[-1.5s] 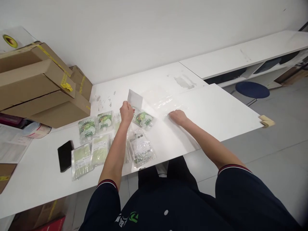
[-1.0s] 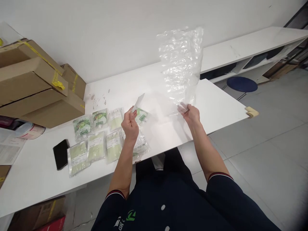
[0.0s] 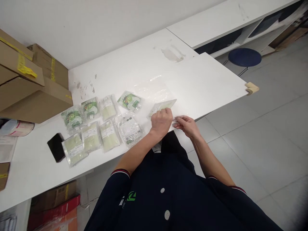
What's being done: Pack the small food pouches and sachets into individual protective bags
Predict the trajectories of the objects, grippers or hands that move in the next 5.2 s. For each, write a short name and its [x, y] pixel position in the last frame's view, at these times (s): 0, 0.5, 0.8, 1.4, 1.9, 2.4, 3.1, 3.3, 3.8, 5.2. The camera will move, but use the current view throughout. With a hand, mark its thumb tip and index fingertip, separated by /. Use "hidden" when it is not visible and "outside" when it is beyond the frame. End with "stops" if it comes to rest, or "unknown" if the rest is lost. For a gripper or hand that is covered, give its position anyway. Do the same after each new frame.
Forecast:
pale green foil sachet: [164, 107] [171, 109] [169, 113] [163, 118] [161, 118] [161, 119] [171, 125] [168, 123] [165, 112] [163, 107]
clear plastic protective bag: [154, 96] [157, 95] [155, 96] [153, 99] [154, 99] [154, 99] [168, 104] [167, 104] [163, 101] [163, 105]
left hand: [168, 112]/[168, 114] [167, 119]/[168, 103] [167, 122]/[165, 109] [161, 131]/[159, 124] [156, 132]/[158, 133] [157, 132]/[157, 133] [167, 138]/[167, 131] [159, 129]/[164, 126] [155, 113]/[155, 115] [157, 111]/[155, 116]
right hand: [175, 117]/[176, 119] [175, 118]/[177, 119] [177, 116]/[179, 119] [175, 126]/[173, 121] [170, 125]/[165, 121] [169, 129]/[164, 122] [189, 129]/[177, 127] [184, 126]/[174, 123] [174, 107]/[177, 111] [174, 103]/[172, 100]

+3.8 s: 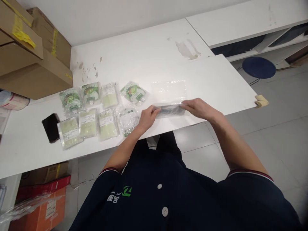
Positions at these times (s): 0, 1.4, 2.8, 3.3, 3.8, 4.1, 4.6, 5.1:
pale green foil sachet: [169, 110] [168, 105] [168, 98] [168, 110] [168, 109] [165, 111] [162, 114] [160, 116]
clear plastic protective bag: [169, 98] [168, 102] [172, 97] [169, 104] [168, 105] [163, 106] [161, 112] [160, 113]
left hand: [159, 109]/[158, 112] [160, 108]/[157, 113] [154, 97]/[154, 96] [166, 112]/[160, 113] [165, 97]/[158, 101] [161, 97]/[157, 90] [157, 102]/[158, 97] [152, 103]/[152, 104]
right hand: [181, 106]/[182, 111] [180, 103]/[178, 99] [156, 110]/[158, 100] [170, 107]/[167, 104] [182, 102]/[180, 99] [172, 97]/[169, 93] [168, 100]/[169, 100] [156, 99]/[158, 101]

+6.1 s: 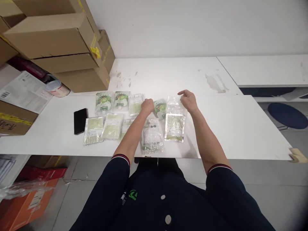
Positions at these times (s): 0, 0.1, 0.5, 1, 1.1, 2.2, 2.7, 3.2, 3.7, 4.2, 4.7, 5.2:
green spouted food pouch: [160, 108] [160, 108] [158, 100] [155, 96] [149, 101] stops
silver-backed foil sachet: [136, 104] [136, 104] [136, 104] [136, 104] [136, 104] [137, 105] [135, 97] [143, 98] [153, 110] [155, 114] stops
green spouted food pouch: [122, 100] [122, 100] [122, 100] [122, 100] [122, 100] [122, 100] [122, 100] [123, 100] [124, 102] [129, 100] [138, 103] [138, 103]
green spouted food pouch: [104, 101] [104, 101] [104, 101] [104, 101] [104, 101] [104, 101] [104, 101] [104, 101] [104, 101] [104, 101] [106, 96] [102, 99]
clear plastic protective bag: [175, 116] [175, 115] [174, 102] [186, 80] [185, 103] [194, 111] stops
clear plastic protective bag: [153, 137] [153, 137] [153, 137] [153, 137] [149, 136] hidden [201, 101] hidden hidden hidden hidden hidden
clear plastic protective bag: [136, 104] [136, 104] [136, 104] [136, 104] [136, 104] [136, 104] [134, 97] [145, 91] [156, 97] [142, 98] [151, 80] [135, 88]
clear plastic protective bag: [122, 101] [122, 101] [122, 101] [122, 101] [122, 101] [122, 101] [122, 101] [123, 101] [125, 102] [132, 91] [150, 74] [136, 85]
clear plastic protective bag: [104, 101] [104, 101] [104, 101] [104, 101] [104, 101] [104, 101] [104, 101] [104, 101] [104, 101] [104, 101] [108, 96] [121, 83]
clear plastic protective bag: [159, 108] [159, 109] [160, 94] [180, 81] [184, 100] hidden hidden hidden hidden hidden hidden hidden
left hand: [152, 109]/[153, 106] [152, 107]/[154, 106] [151, 86]/[156, 86] [142, 122]/[141, 123] [143, 119]/[143, 121] [136, 109]/[131, 114] [133, 107]/[132, 109] [121, 96]/[124, 102] [129, 99]/[122, 89] [116, 95]/[116, 93] [112, 101]/[100, 91] [115, 100]/[111, 89]
right hand: [181, 100]/[177, 96] [179, 97]/[176, 96] [170, 79]/[170, 81] [175, 74]/[177, 78] [177, 87]/[180, 87] unknown

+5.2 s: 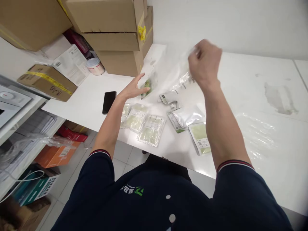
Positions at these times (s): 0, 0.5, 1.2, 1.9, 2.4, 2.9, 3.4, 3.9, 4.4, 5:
green spouted food pouch: [147, 87] [148, 95] stops
pale green foil sachet: [152, 130] [152, 130] [161, 126] [172, 106] [178, 110] stops
pale green foil sachet: [136, 117] [136, 117] [141, 117] [146, 123] stops
pale green foil sachet: [125, 114] [125, 114] [125, 114] [123, 117] [123, 109] [145, 98] [155, 100] [157, 92] [151, 111] [151, 111]
clear plastic protective bag: [125, 114] [125, 114] [125, 114] [122, 118] [121, 110] [146, 99] [162, 96] [165, 83] [268, 101] [245, 119]
clear plastic protective bag: [182, 80] [249, 103] [246, 124] [246, 124] [246, 124] [246, 124] hidden hidden hidden hidden
clear plastic protective bag: [177, 77] [236, 90] hidden hidden hidden hidden hidden hidden hidden hidden
clear plastic protective bag: [164, 71] [231, 81] hidden hidden hidden hidden hidden hidden hidden hidden
clear plastic protective bag: [152, 130] [152, 130] [161, 125] [169, 91] [205, 87] [167, 115] [192, 116] [192, 103] [271, 110] hidden
clear plastic protective bag: [136, 117] [136, 120] [141, 119] [146, 102] [196, 99] [157, 126] [181, 133] [182, 116] [267, 111] hidden
left hand: [148, 89]/[146, 75] [143, 104]/[143, 105] [148, 101]/[145, 101] [121, 97]/[119, 93] [125, 118]/[115, 108] [128, 114]/[125, 105] [136, 117]/[136, 111] [136, 116]/[134, 110] [136, 119]/[135, 113] [153, 125]/[146, 114]
right hand: [191, 52]/[190, 55] [267, 71]/[267, 55] [163, 109]/[162, 108] [173, 67]/[170, 68] [227, 34]/[209, 37] [153, 83]/[151, 85] [170, 75]/[184, 80] [187, 29]/[183, 40] [306, 72]/[300, 70] [269, 102]/[287, 92]

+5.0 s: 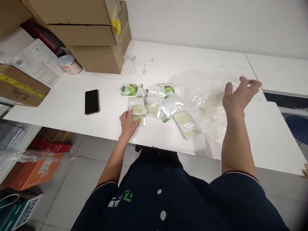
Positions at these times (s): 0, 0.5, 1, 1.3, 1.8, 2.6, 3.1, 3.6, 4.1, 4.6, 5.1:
pale green foil sachet: [137, 105] [146, 101] [121, 105] [123, 113] [130, 111] [140, 110] [164, 98] [145, 108] [127, 128] [129, 130] [130, 135]
clear plastic protective bag: [214, 103] [214, 103] [202, 94] [176, 83] [133, 77] [98, 123] [132, 120] [128, 115] [126, 113] [128, 114] [130, 118]
left hand: [140, 119]/[132, 110] [147, 110]/[148, 105] [121, 115]/[122, 110] [127, 124]/[129, 118] [125, 131]/[110, 109] [93, 125]/[84, 114] [125, 112]/[122, 106] [113, 131]/[113, 126] [119, 144]/[120, 138] [118, 146]/[119, 139] [117, 143]/[120, 141]
right hand: [228, 85]/[239, 77] [196, 106]/[203, 98] [217, 94]/[212, 88] [200, 85]/[192, 82] [166, 68]/[163, 70] [148, 116]/[142, 109] [166, 104]/[163, 108] [152, 118]/[145, 108] [134, 136]/[128, 127] [136, 141]/[129, 132] [145, 148]/[134, 133]

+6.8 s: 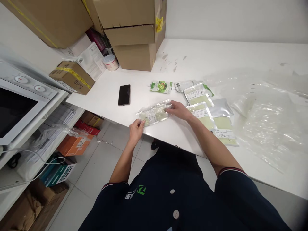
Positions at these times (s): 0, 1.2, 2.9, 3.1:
pale green foil sachet: [155, 114] [159, 112] [148, 116] [147, 110]
clear plastic protective bag: [155, 113] [160, 111] [148, 116] [147, 110]
left hand: [145, 121]/[143, 125] [155, 115]/[146, 120] [145, 102]/[144, 100] [145, 99]/[146, 95]
right hand: [165, 110]/[166, 108] [169, 107]/[168, 109] [156, 105]/[155, 105] [152, 101]/[152, 100]

